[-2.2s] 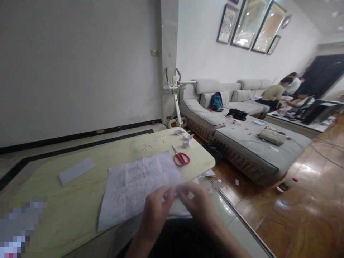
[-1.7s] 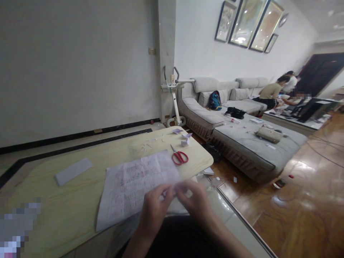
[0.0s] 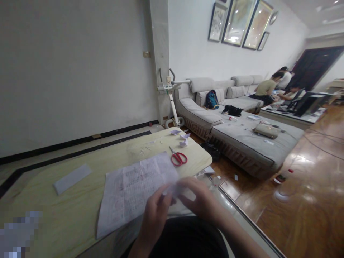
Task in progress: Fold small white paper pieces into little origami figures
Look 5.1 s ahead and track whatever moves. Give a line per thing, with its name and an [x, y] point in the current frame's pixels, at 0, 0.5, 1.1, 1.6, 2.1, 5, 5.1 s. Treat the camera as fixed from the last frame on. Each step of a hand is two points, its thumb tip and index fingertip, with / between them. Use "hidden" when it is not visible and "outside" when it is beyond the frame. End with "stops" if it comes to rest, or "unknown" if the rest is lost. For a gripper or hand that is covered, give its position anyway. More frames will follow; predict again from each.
small folded paper origami figure: [173, 188] [174, 191] [173, 192] [171, 191] [172, 191] [190, 147] [190, 147]
left hand: [170, 191]/[174, 186] [172, 195]/[173, 185] [171, 194]/[176, 186] [166, 192]/[174, 186] [167, 192]/[174, 189] [73, 173]/[75, 171] [77, 177]/[80, 175]
right hand: [180, 196]/[175, 189] [181, 198]/[177, 189] [180, 201]/[174, 199] [179, 198]/[171, 199] [177, 199]/[171, 198] [193, 151]/[191, 151] [193, 151]/[191, 151]

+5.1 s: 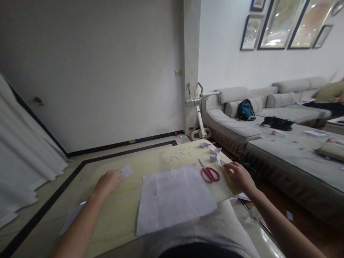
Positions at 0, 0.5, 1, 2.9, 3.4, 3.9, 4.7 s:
small white paper sheet: [125, 172] [124, 173] [123, 166] [191, 216] [192, 216] [193, 227] [192, 229]
left hand: [123, 175]/[124, 174] [121, 175]/[122, 178] [117, 169]/[117, 173] unknown
right hand: [226, 169]/[223, 168] [227, 170]/[221, 166] [234, 166]/[231, 158] [192, 204]/[202, 214] [192, 203]/[203, 214] [197, 209]/[204, 220] [196, 215]/[206, 227]

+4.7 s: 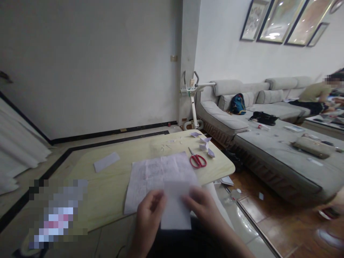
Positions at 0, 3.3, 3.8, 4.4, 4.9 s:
small white paper sheet: [176, 206] [167, 202] [167, 201] [170, 200] [171, 199]
left hand: [166, 194]/[166, 195] [158, 197]/[154, 210] [157, 196]/[154, 209] [160, 197]/[158, 208] [161, 195]/[158, 192]

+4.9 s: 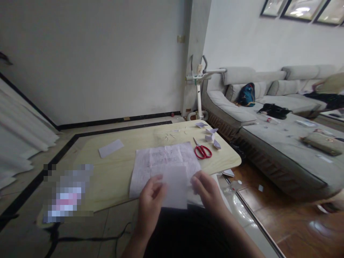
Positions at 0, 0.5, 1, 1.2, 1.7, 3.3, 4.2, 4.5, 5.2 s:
small white paper sheet: [175, 187] [174, 187] [163, 177] [164, 178] [164, 170] [207, 223] [207, 225] [178, 216] [165, 205]
left hand: [166, 183]/[162, 179] [164, 183]/[165, 178] [153, 179]/[153, 173] [154, 177]/[154, 174] [154, 169]/[154, 167] [189, 216]/[192, 216] [191, 222]/[195, 222] [169, 203]/[167, 208] [160, 196]/[155, 198]
right hand: [192, 177]/[194, 187] [188, 185]/[189, 188] [185, 188]/[185, 195] [180, 190]/[180, 196] [174, 160]/[177, 167] unknown

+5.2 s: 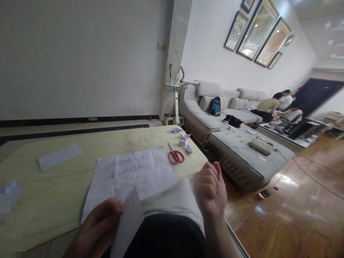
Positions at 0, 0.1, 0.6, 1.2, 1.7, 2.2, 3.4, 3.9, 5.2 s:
small white paper sheet: [128, 223] [128, 224] [135, 197] [149, 193] [146, 195] [149, 199] [155, 201] [147, 209] [147, 218]
left hand: [122, 213]/[116, 216] [124, 213]/[117, 213] [124, 198]/[122, 188] [141, 204]/[141, 185] [138, 200]/[141, 198] [144, 200]/[146, 200] [150, 203]/[150, 218] [142, 199]/[143, 205] [142, 202]/[134, 217]
right hand: [214, 161]/[217, 181] [215, 161]/[218, 182] [176, 188]/[174, 182] [155, 202]/[151, 183] [153, 201]/[152, 184] [156, 190]/[156, 195] [157, 189]/[161, 199] [151, 196]/[157, 209] [148, 201]/[159, 212]

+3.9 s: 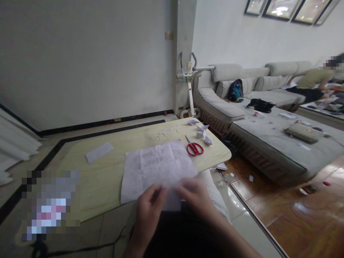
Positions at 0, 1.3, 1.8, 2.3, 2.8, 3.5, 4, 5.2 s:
small white paper sheet: [172, 196] [173, 204] [164, 189] [169, 191] [170, 194] [172, 196] [173, 186] [170, 194]
left hand: [167, 187]/[168, 193] [167, 190]/[162, 202] [156, 183]/[153, 194] [160, 184]/[161, 193] [163, 186]/[162, 200] [165, 188]/[162, 203] [169, 196]/[170, 183] [164, 186]/[160, 204]
right hand: [174, 186]/[181, 197] [172, 189]/[183, 200] [170, 196]/[171, 192] [173, 190]/[176, 193] [175, 186]/[179, 195] [176, 183]/[179, 193] [179, 183]/[176, 185] [175, 184]/[178, 195]

